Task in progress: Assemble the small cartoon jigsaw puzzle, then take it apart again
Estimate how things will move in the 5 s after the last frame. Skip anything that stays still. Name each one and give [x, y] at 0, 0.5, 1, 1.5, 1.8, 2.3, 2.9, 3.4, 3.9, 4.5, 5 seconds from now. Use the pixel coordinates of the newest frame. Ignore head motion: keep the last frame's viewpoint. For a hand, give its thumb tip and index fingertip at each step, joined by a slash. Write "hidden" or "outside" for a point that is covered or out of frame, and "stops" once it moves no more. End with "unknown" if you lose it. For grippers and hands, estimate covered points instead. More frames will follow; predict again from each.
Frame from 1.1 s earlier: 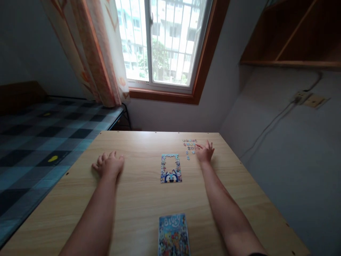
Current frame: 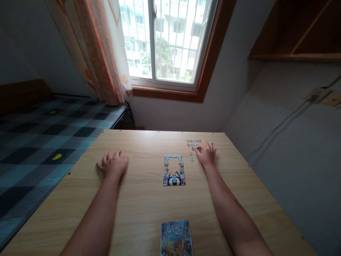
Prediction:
small multicolored puzzle piece: [196, 149] [198, 142] [173, 169] [174, 172] stops
right hand: [196, 150]/[197, 149] [198, 143]/[199, 144] [176, 171]/[172, 171] [175, 174]/[174, 173] [175, 175]/[174, 174] [175, 174]/[175, 171] [178, 174]/[174, 175] [188, 165]/[184, 166] [213, 145]/[211, 144] [213, 149]/[211, 146] [201, 148]/[200, 146]

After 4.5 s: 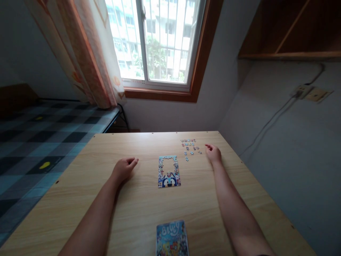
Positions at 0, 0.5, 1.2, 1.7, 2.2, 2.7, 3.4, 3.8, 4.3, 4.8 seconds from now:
small orange and dark puzzle piece: [195, 149] [195, 148] [194, 149] [182, 153] [162, 173] [163, 174] [167, 174] stops
left hand: [138, 160]/[131, 168] [138, 159]/[132, 168] [138, 160]/[133, 168] [143, 163]/[134, 171] [161, 175]/[151, 180] [160, 176]/[152, 180] [161, 174]/[152, 179] [159, 168]/[149, 174] [154, 160]/[150, 155] [134, 160]/[124, 153]
right hand: [208, 148]/[205, 146] [196, 148]/[195, 146] [195, 150]/[194, 149] [183, 153]/[183, 154] [163, 174]/[161, 175] [164, 173]/[162, 174] [171, 158]/[172, 159] [177, 155]/[177, 156] [185, 167]/[182, 159] [209, 168]/[212, 155]

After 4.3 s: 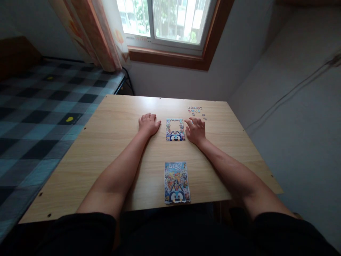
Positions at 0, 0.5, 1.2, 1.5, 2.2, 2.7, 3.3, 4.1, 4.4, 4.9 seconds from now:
small dark patterned puzzle piece: [193, 114] [193, 114] [193, 114] [193, 114] [191, 114] [191, 114] [173, 124] [173, 129] stops
left hand: [160, 120]/[155, 116] [141, 119]/[132, 113] [102, 117]/[92, 118] [102, 116]/[100, 116] [150, 120]/[143, 115] [152, 121]/[148, 116] [168, 126]/[171, 123] [171, 131]/[173, 130] [171, 131]/[173, 128] [171, 130]/[171, 122]
right hand: [187, 128]/[185, 121] [209, 132]/[214, 121] [211, 124]/[214, 119] [202, 118]/[202, 113] [192, 112]/[192, 113] [191, 113]/[190, 114] [174, 125]/[172, 124] [178, 125]/[176, 122] [176, 129]/[174, 122] [175, 130]/[173, 121]

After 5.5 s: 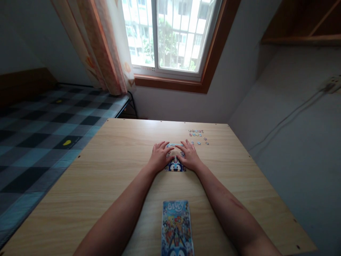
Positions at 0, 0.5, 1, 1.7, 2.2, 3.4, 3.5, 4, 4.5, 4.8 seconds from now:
left hand: [173, 156]/[174, 149] [174, 156]/[174, 150] [174, 156]/[174, 150] [175, 161]/[175, 158] [176, 160]/[175, 157] [168, 149]/[164, 143] [168, 149]/[165, 143] [167, 150]/[165, 143] [166, 150]/[165, 146] [165, 150]/[165, 147]
right hand: [177, 156]/[175, 146] [177, 156]/[175, 146] [177, 156]/[175, 146] [177, 159]/[177, 157] [177, 160]/[177, 157] [184, 148]/[185, 140] [184, 148]/[185, 141] [182, 150]/[181, 144] [182, 150]/[180, 147] [182, 150]/[180, 149]

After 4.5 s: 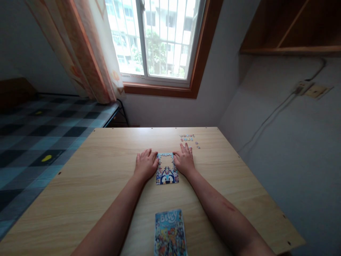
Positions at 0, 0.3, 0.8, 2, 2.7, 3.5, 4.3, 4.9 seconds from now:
partly assembled cartoon jigsaw puzzle: [167, 169] [166, 171] [166, 175] [166, 179] stops
small light blue puzzle piece: [191, 149] [191, 149] [191, 149] hidden [190, 149] [171, 159] [169, 161] [169, 162]
left hand: [158, 159]/[157, 153] [157, 158]/[157, 155] [156, 157]/[157, 158] [151, 152]/[152, 153] [151, 154]/[153, 154] [163, 164]/[167, 161] stops
right hand: [174, 157]/[173, 154] [174, 157]/[172, 156] [174, 158]/[172, 158] [191, 151]/[189, 145] [190, 149]/[191, 148] [172, 161]/[171, 158] [171, 163]/[169, 160] [171, 164]/[170, 161]

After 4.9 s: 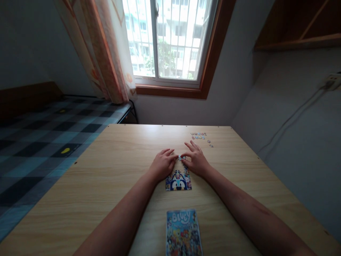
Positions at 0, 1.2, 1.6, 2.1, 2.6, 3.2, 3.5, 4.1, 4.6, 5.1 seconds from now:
left hand: [174, 160]/[179, 156] [178, 157]/[178, 154] [179, 158]/[178, 156] [175, 159]/[177, 152] [176, 160]/[179, 157] [178, 162]/[182, 159] [179, 161]/[182, 159] [165, 148]/[168, 147] [167, 152]/[169, 153] [167, 152]/[169, 154]
right hand: [182, 160]/[181, 158] [183, 153]/[181, 152] [182, 159]/[181, 159] [184, 158]/[182, 159] [182, 160]/[180, 162] [186, 157]/[184, 156] [185, 158]/[183, 158] [193, 148]/[191, 147] [187, 155]/[185, 155] [198, 162]/[193, 159]

